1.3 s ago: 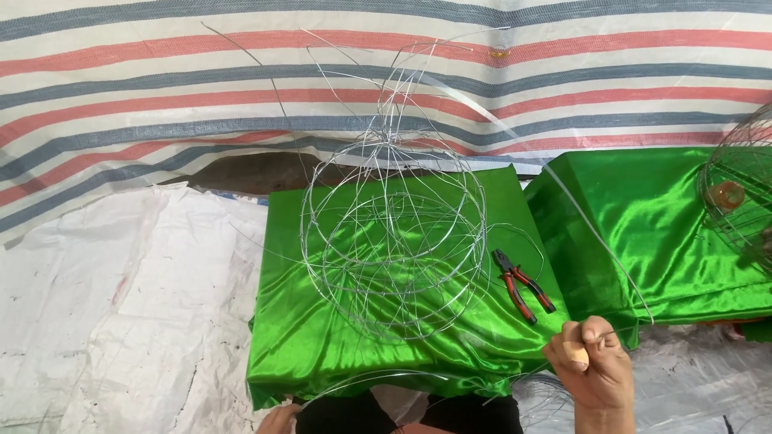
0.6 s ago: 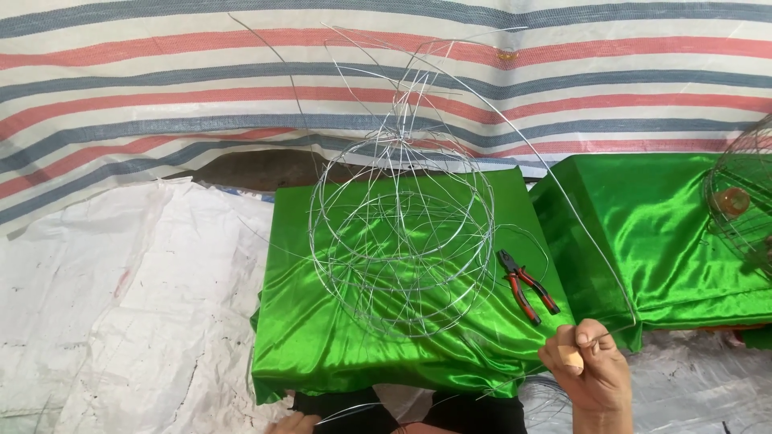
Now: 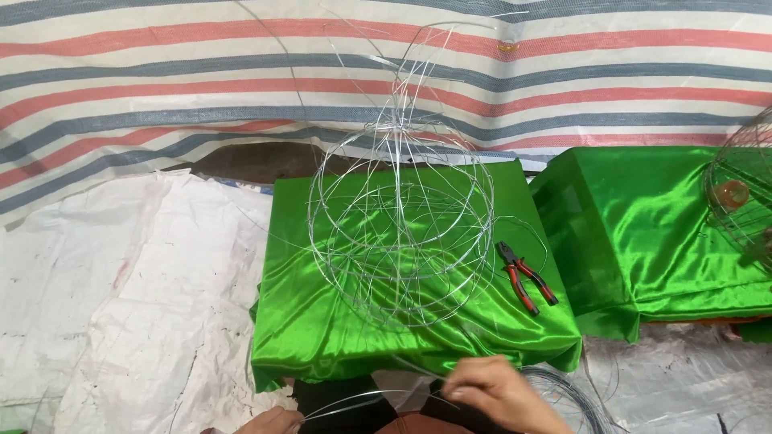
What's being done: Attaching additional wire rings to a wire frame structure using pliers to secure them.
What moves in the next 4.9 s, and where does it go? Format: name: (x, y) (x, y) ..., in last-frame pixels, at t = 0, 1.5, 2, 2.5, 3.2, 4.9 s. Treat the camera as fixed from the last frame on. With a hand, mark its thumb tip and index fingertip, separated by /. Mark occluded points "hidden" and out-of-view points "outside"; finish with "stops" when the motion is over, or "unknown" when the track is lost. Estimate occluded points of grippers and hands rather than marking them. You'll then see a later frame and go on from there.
long bent wire strand: (422, 241) (429, 401) hidden hidden hidden hidden
bundle of wire strands: (368, 394) (400, 424) outside (341, 414) outside outside
left hand: (299, 425)/(305, 421) outside outside (296, 433)/(307, 423) (253, 405)/(258, 397) outside/(312, 385)
right hand: (451, 392)/(443, 392) (477, 387)/(468, 375) outside/(370, 431) (360, 403)/(354, 403) (409, 374)/(397, 369) (421, 405)/(412, 400)

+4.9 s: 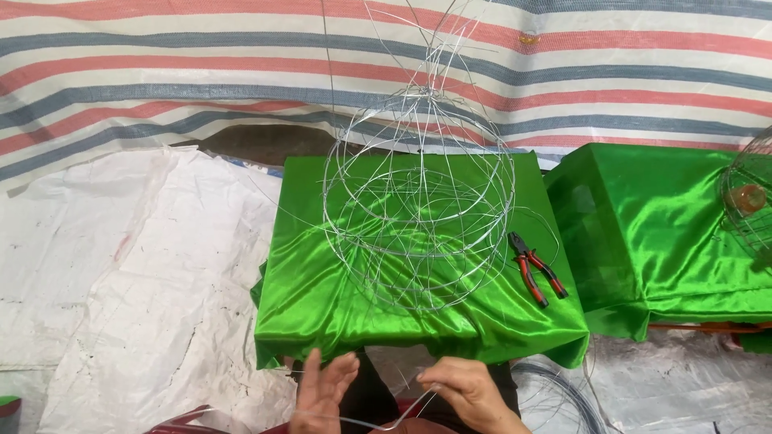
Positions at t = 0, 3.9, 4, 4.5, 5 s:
long bent wire strand: hidden (359, 308) (363, 301) (413, 329) (429, 326)
left hand: (307, 420)/(316, 359) (169, 348)/(166, 318) (134, 303)/(184, 317) (195, 323)/(207, 301) (463, 344)/(470, 283)
right hand: (426, 386)/(418, 380) (480, 337)/(468, 356) (516, 318)/(497, 331) (538, 313)/(529, 306) (516, 329)/(494, 331)

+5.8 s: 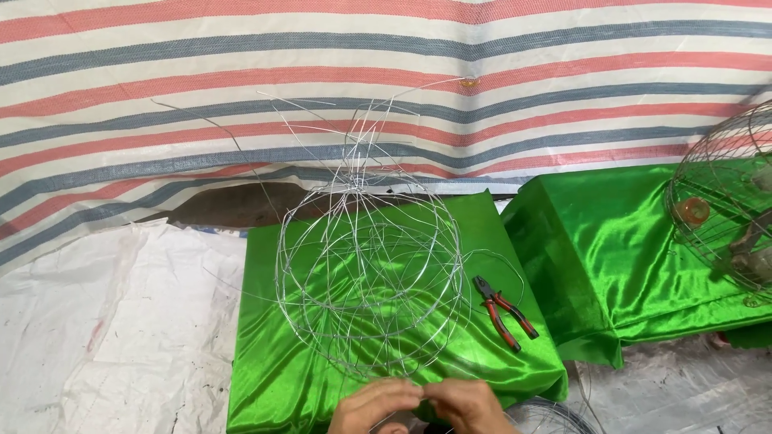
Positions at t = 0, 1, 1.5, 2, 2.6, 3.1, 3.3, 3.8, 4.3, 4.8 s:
round wire cage frame: (370, 271) (370, 271) (370, 271) (370, 271) (367, 270) (349, 256) (351, 270) (353, 280) (351, 283) (353, 274)
long bent wire strand: (416, 397) (363, 419) (336, 429) (338, 419) (603, 343) (511, 269) (501, 294) (489, 279) (483, 283) (472, 261)

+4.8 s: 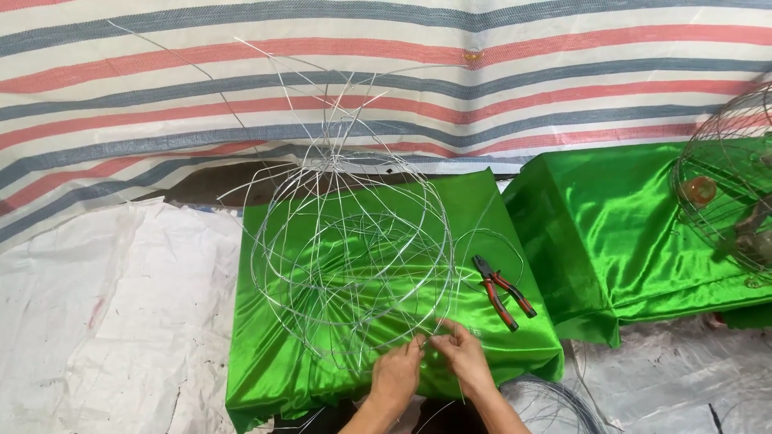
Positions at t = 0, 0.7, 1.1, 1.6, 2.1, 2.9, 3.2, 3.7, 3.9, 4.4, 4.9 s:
round wire cage frame: (352, 253) (360, 268) (360, 268) (360, 268) (360, 268) (360, 268) (363, 261) (363, 255) (367, 254) stops
long bent wire strand: (473, 241) (405, 368) outside (353, 416) (335, 389) (348, 397) (348, 391) (350, 394) (349, 394) (349, 405) (359, 424)
left hand: (422, 351)/(421, 339) (410, 404)/(409, 360) outside/(388, 427) (340, 423)/(347, 410) (349, 387)/(359, 372) (369, 384)/(363, 366) (373, 376)/(375, 364) (393, 377)/(391, 370) (384, 377)/(387, 367) (394, 417)/(394, 394) (378, 410)/(379, 384)
right hand: (437, 338)/(439, 321) (433, 384)/(421, 373) outside/(383, 433) (403, 404)/(393, 402) (407, 377)/(399, 368) (397, 385)/(395, 366) (398, 369)/(397, 362) (397, 367)/(397, 366) (400, 369)/(398, 365) (408, 390)/(402, 380) (421, 384)/(415, 371)

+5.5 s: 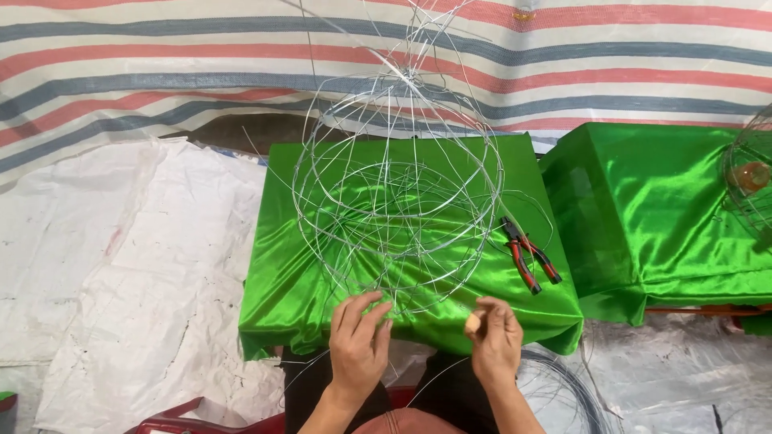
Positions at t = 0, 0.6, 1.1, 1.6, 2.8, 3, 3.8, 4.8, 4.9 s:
long bent wire strand: (446, 127) (442, 313) (272, 261) (269, 252) (293, 239) stops
left hand: (388, 315)/(390, 303) (437, 384)/(434, 349) (259, 300)/(266, 286) (265, 281)/(268, 272) (377, 307)/(375, 305) (366, 309)/(361, 305) (396, 296)/(385, 291) (405, 310)/(400, 297) (407, 305)/(407, 306)
right hand: (498, 305)/(480, 304) (419, 365)/(410, 363) (361, 397)/(358, 368) (377, 375)/(371, 361) (432, 309)/(431, 295) (433, 306)/(434, 293) (419, 283)/(422, 289) (408, 290)/(410, 286) (406, 290)/(408, 288)

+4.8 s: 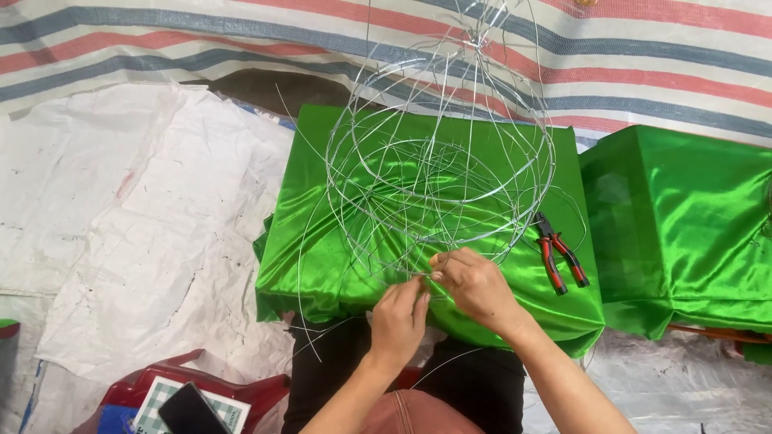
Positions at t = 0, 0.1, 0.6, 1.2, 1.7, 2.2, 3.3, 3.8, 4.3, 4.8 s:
round wire cage frame: (440, 159) (441, 161) (430, 158) (435, 139) (438, 129) (447, 132) (454, 130) (454, 136) (443, 142) (458, 135)
left hand: (427, 294)/(423, 281) (429, 289)/(429, 291) (436, 286)/(432, 293) (407, 287)/(422, 272) (390, 291)/(390, 263) (411, 278)/(405, 255) (434, 279)/(432, 261) (437, 276)/(435, 270) (432, 275)/(436, 277) (424, 283)/(429, 265)
right hand: (433, 275)/(435, 271) (430, 274)/(433, 273) (425, 268)/(435, 282) (433, 237)/(439, 250) (436, 198)/(437, 202) (426, 273)/(430, 263) (443, 263)/(438, 264) (451, 269)/(448, 256) (427, 260)/(428, 254) (452, 273)/(449, 255)

